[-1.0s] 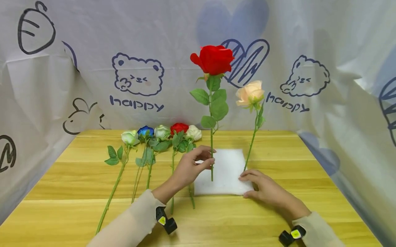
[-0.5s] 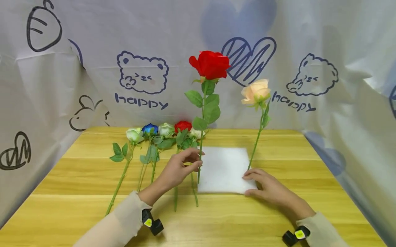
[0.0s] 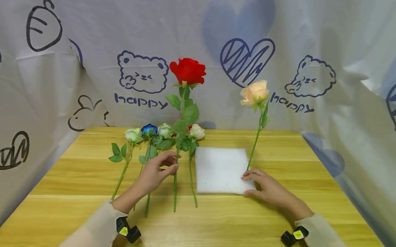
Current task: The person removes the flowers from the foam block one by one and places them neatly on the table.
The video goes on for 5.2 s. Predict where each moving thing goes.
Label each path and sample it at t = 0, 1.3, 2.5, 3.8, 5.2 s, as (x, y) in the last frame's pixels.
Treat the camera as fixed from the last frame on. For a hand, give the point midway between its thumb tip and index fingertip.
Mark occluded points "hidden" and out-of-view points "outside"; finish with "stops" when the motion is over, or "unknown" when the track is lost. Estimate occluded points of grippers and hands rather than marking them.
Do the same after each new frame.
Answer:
large red rose with leafy stem: (181, 119) (141, 131) (101, 143) (104, 161) (106, 165)
left hand: (180, 160) (137, 171) (97, 177) (91, 188) (96, 187)

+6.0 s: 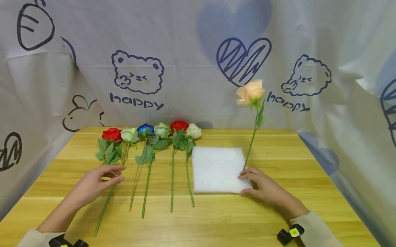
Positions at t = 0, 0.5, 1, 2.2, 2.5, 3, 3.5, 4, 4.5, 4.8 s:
left hand: (128, 170) (160, 160) (178, 156) (208, 151) (215, 151) (225, 151) (233, 151) (244, 154) (248, 158) (247, 157)

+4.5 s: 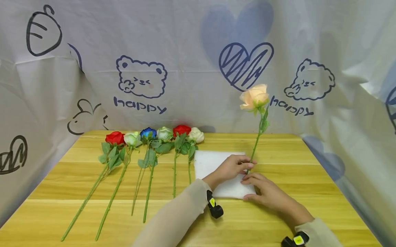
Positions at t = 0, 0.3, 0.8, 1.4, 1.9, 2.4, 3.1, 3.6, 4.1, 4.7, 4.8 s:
peach rose with stem: (260, 126) (258, 126) (263, 126) (261, 125) (249, 95) (245, 100) (233, 104) (225, 107) (213, 111) (197, 115) (194, 115)
left hand: (250, 162) (249, 161) (251, 161) (251, 160) (251, 133) (245, 136) (231, 139) (222, 141) (210, 144) (191, 146) (188, 147)

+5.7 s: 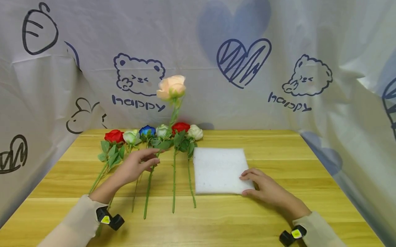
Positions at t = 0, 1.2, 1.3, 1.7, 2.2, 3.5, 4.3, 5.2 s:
peach rose with stem: (170, 126) (132, 137) (127, 138) (113, 142) (97, 148) (79, 167) (84, 172) (86, 172)
left hand: (162, 154) (125, 164) (122, 165) (107, 170) (90, 175) (71, 183) (79, 183) (84, 180)

